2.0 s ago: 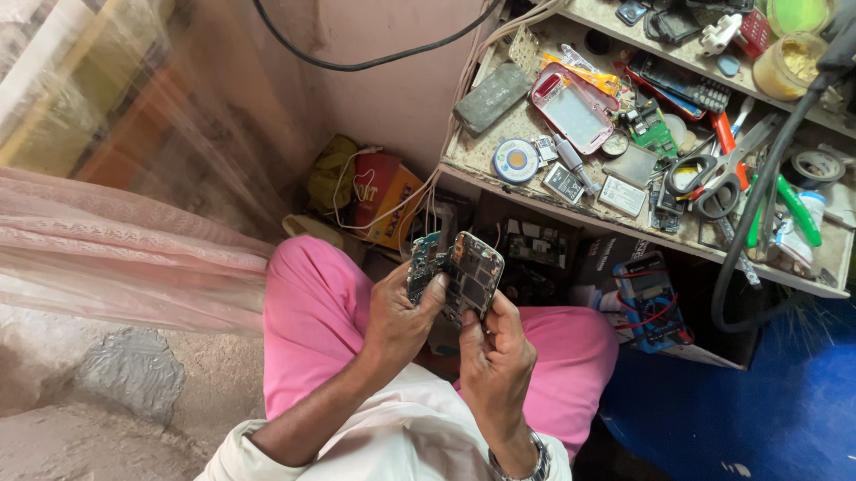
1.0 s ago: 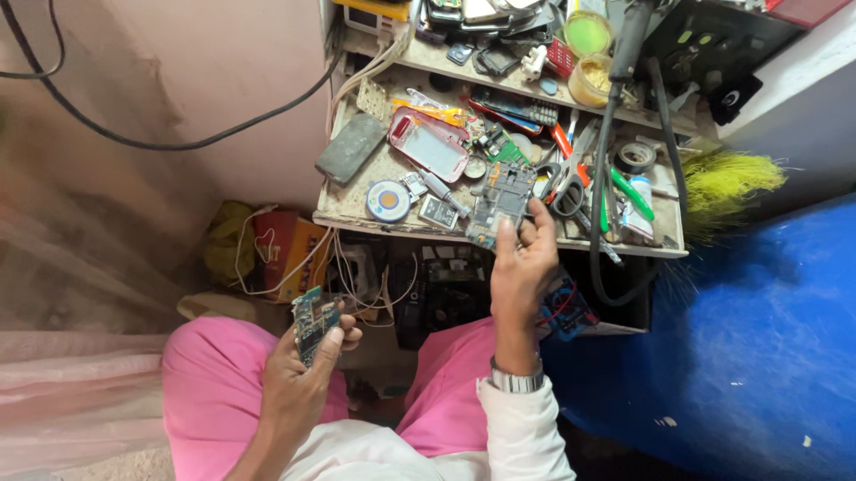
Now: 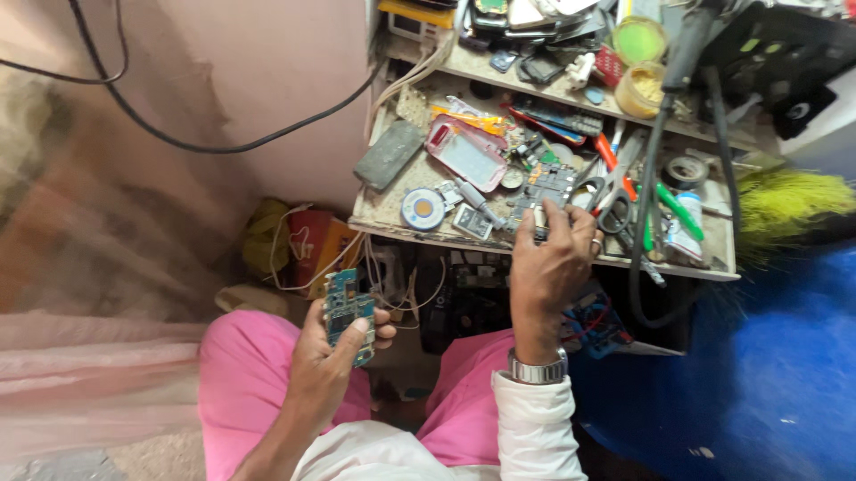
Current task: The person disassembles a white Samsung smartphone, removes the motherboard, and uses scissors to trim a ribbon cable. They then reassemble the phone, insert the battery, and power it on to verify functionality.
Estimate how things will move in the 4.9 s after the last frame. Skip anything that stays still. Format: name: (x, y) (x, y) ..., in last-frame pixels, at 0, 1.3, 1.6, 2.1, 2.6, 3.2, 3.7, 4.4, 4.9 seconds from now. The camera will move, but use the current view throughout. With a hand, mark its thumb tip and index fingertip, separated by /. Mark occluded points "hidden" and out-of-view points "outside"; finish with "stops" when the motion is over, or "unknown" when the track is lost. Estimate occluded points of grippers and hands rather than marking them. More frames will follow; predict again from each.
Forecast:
blue-green phone motherboard: (349, 317) (358, 311) (393, 304) (413, 351) (405, 363) (409, 378) (407, 382) (397, 402) (390, 415)
black-handled scissors: (614, 184) (614, 183) (529, 268) (444, 345) (431, 359) (430, 379) (428, 388) (414, 424) (402, 441)
left hand: (360, 321)/(358, 304) (382, 314)/(388, 301) (408, 303)/(425, 294) (423, 357)/(432, 347) (419, 374)/(429, 377) (426, 391)/(428, 399) (423, 396)/(420, 411) (414, 408)/(419, 424) (407, 425)/(410, 437)
right hand: (525, 214)/(549, 200) (616, 225)/(622, 211) (547, 329)/(554, 297) (471, 402)/(478, 366) (483, 393)/(484, 368) (468, 330)/(472, 321) (474, 327)/(479, 327) (455, 398)/(459, 391) (444, 413)/(442, 406)

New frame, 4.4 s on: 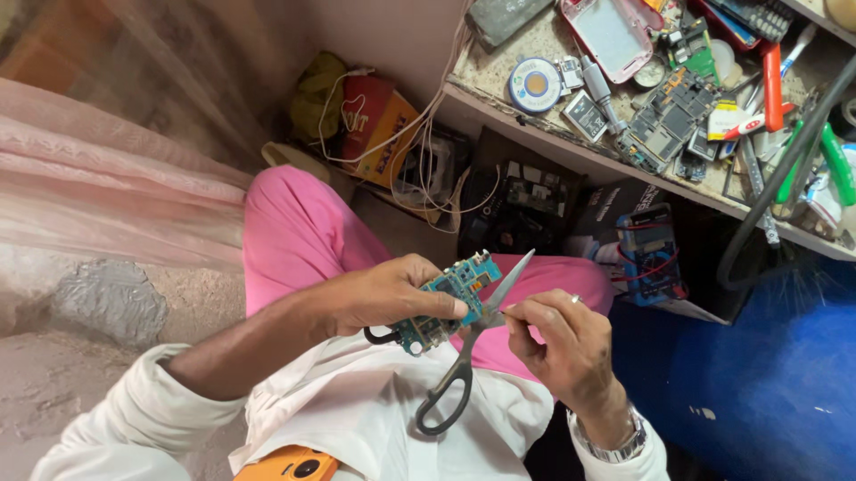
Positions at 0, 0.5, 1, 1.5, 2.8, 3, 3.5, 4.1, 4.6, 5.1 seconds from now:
blue-green phone motherboard: (445, 302) (440, 313) (438, 312) (435, 309) (431, 294) (432, 280) (460, 275) (451, 264) (431, 270) (440, 265)
black-handled scissors: (476, 327) (466, 339) (464, 338) (460, 337) (466, 309) (472, 287) (493, 257) (580, 263) (774, 201) (776, 187)
left hand: (465, 312)/(462, 328) (459, 326)/(456, 339) (456, 326)/(451, 338) (451, 325)/(442, 338) (443, 307)/(445, 318) (445, 288)/(452, 300) (472, 275)/(485, 284) (463, 260)/(476, 232) (443, 270)/(456, 256) (445, 268)/(452, 260)
right hand: (509, 313)/(518, 307) (492, 325)/(498, 317) (488, 333)/(490, 318) (502, 324)/(500, 314) (571, 289)/(566, 298) (507, 326)/(509, 306) (481, 316)/(470, 285) (564, 315)/(563, 284) (733, 244)/(765, 219) (715, 147)/(778, 122)

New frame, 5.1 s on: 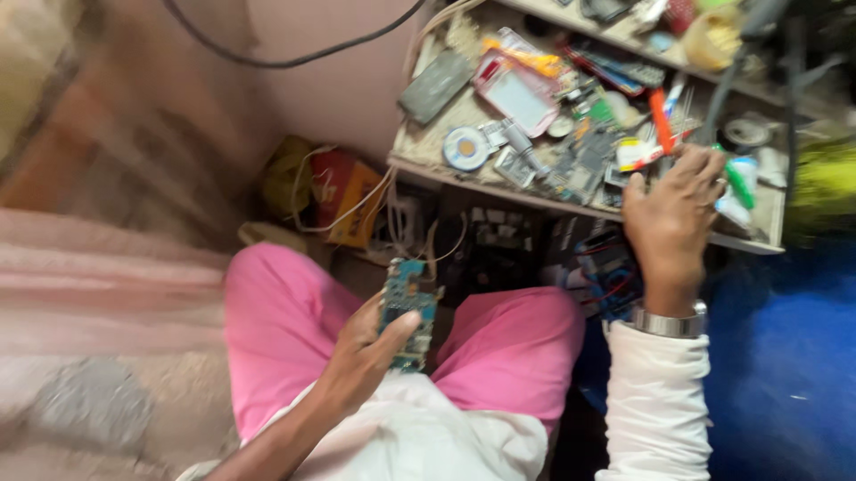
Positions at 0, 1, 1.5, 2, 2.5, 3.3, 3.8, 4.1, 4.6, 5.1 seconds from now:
blue-green phone motherboard: (408, 314) (424, 321) (425, 313) (575, 331) (599, 313) (442, 251) (430, 251) (414, 258) (408, 274) (409, 290)
smartphone frame with screen: (584, 163) (584, 163) (584, 163) (584, 163) (584, 163) (582, 163) (618, 162) (573, 230) (461, 302) (467, 310)
black-handled scissors: (681, 206) (664, 181) stops
left hand: (413, 316)/(420, 308) (429, 329)/(433, 313) (423, 316)/(432, 296) (526, 242)/(514, 208) (583, 299)/(562, 262) (442, 253)/(463, 250) (433, 258)/(447, 254) (419, 265)/(421, 259) (409, 293)/(417, 271) (420, 309)/(435, 294)
right hand: (636, 177)/(679, 151) (455, 303)/(449, 303) (454, 336)/(443, 326) (594, 355)/(577, 309) (591, 331)/(599, 313) (570, 176)/(614, 174) (614, 177)/(628, 160) (572, 253)/(572, 236) (464, 325)/(464, 300) (467, 324)/(477, 302)

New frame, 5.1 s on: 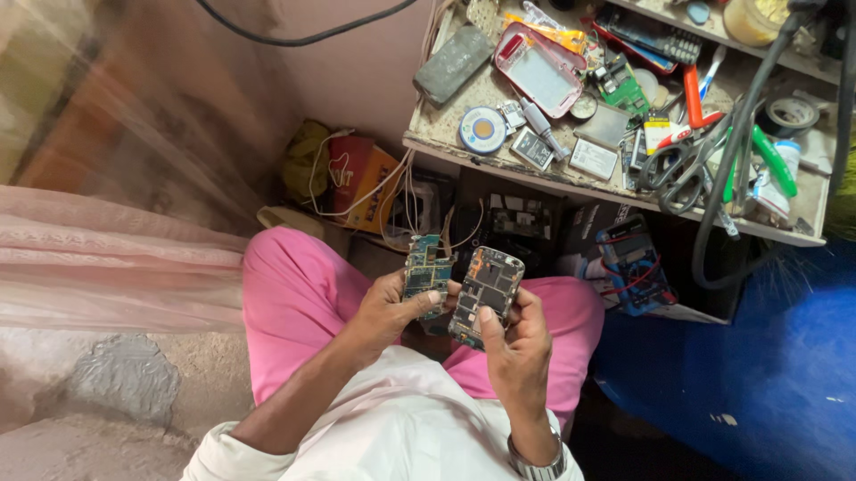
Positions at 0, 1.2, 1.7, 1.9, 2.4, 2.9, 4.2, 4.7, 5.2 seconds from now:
blue-green phone motherboard: (427, 277) (421, 284) (420, 284) (419, 285) (427, 299) (427, 290) (442, 315) (444, 323) (444, 329)
smartphone frame with screen: (484, 297) (464, 297) (459, 298) (455, 298) (453, 303) (452, 307) (450, 308) (448, 316) (448, 324)
left hand: (437, 295)/(452, 280) (438, 295)/(446, 293) (433, 293)/(443, 291) (434, 291)/(442, 291) (435, 308)/(443, 274) (427, 298)/(443, 280) (455, 345)/(432, 286) (437, 315)/(430, 289) (436, 314)/(441, 310)
right hand: (484, 311)/(495, 289) (457, 318)/(478, 304) (451, 321)/(473, 306) (447, 320)/(472, 304) (450, 315)/(464, 297) (458, 312)/(471, 285) (496, 302)/(463, 308) (473, 310)/(459, 305) (469, 315)/(461, 303)

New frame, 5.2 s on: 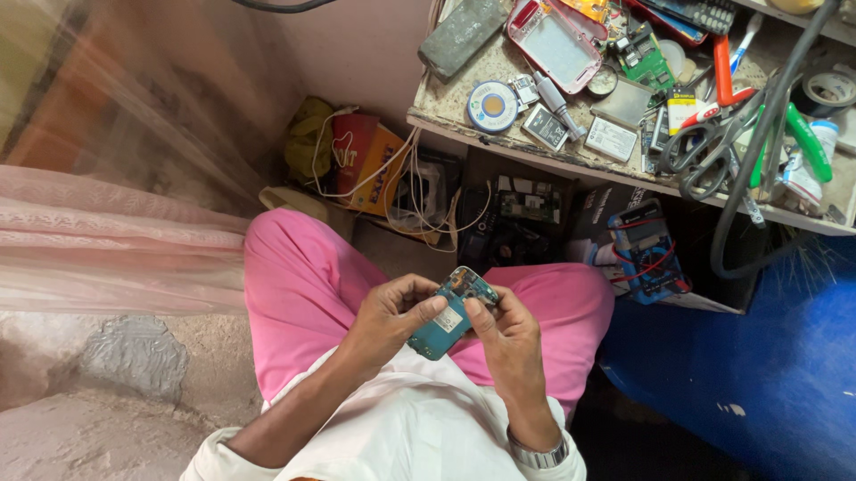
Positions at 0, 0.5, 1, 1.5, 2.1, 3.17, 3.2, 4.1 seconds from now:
blue-green phone motherboard: (448, 317) (452, 310) (454, 309) (460, 291) (439, 297) (386, 288) (386, 288) (393, 286)
smartphone frame with screen: (452, 311) (453, 306) (455, 305) (460, 287) (439, 294) (385, 285) (384, 285) (392, 283)
left hand: (440, 301)/(446, 297) (439, 300)/(443, 295) (442, 298)/(447, 296) (445, 287)/(444, 292) (448, 299)/(474, 266) (401, 295)/(422, 262) (400, 294)/(422, 263) (400, 295)/(431, 255)
right hand: (474, 302)/(466, 290) (475, 311)/(466, 297) (481, 308)/(468, 294) (472, 311)/(460, 302) (461, 328)/(446, 328) (662, 164)/(672, 163) (670, 161)/(680, 160) (667, 109)/(697, 98)

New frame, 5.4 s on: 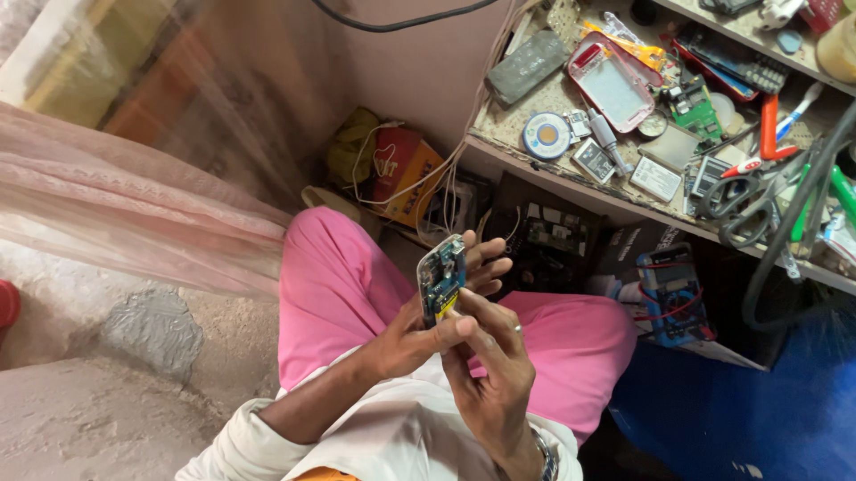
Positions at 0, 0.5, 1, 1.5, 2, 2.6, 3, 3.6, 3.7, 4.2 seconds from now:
blue-green phone motherboard: (445, 277) (444, 284) (447, 289) (448, 291) (451, 291) (452, 290) (460, 298) hidden hidden hidden
smartphone frame with screen: (440, 282) (439, 289) (443, 294) (444, 298) (447, 300) (450, 294) (458, 303) (468, 318) (467, 320) (474, 318)
left hand: (465, 323)/(468, 233) (457, 322)/(476, 241) (456, 324)/(484, 254) (457, 324)/(480, 271) (462, 329)/(498, 296) (459, 310)/(470, 304) (463, 322)/(466, 276) (459, 345)/(463, 294) (456, 345)/(461, 294) (446, 337)/(459, 290)
right hand: (440, 338)/(452, 311) (432, 350)/(446, 320) (435, 352)/(448, 325) (440, 348)/(454, 325) (441, 353)/(452, 333) (449, 350)/(464, 287) (453, 344)/(470, 292) (484, 339)/(489, 301) (486, 339)/(488, 307) (491, 334)/(491, 321)

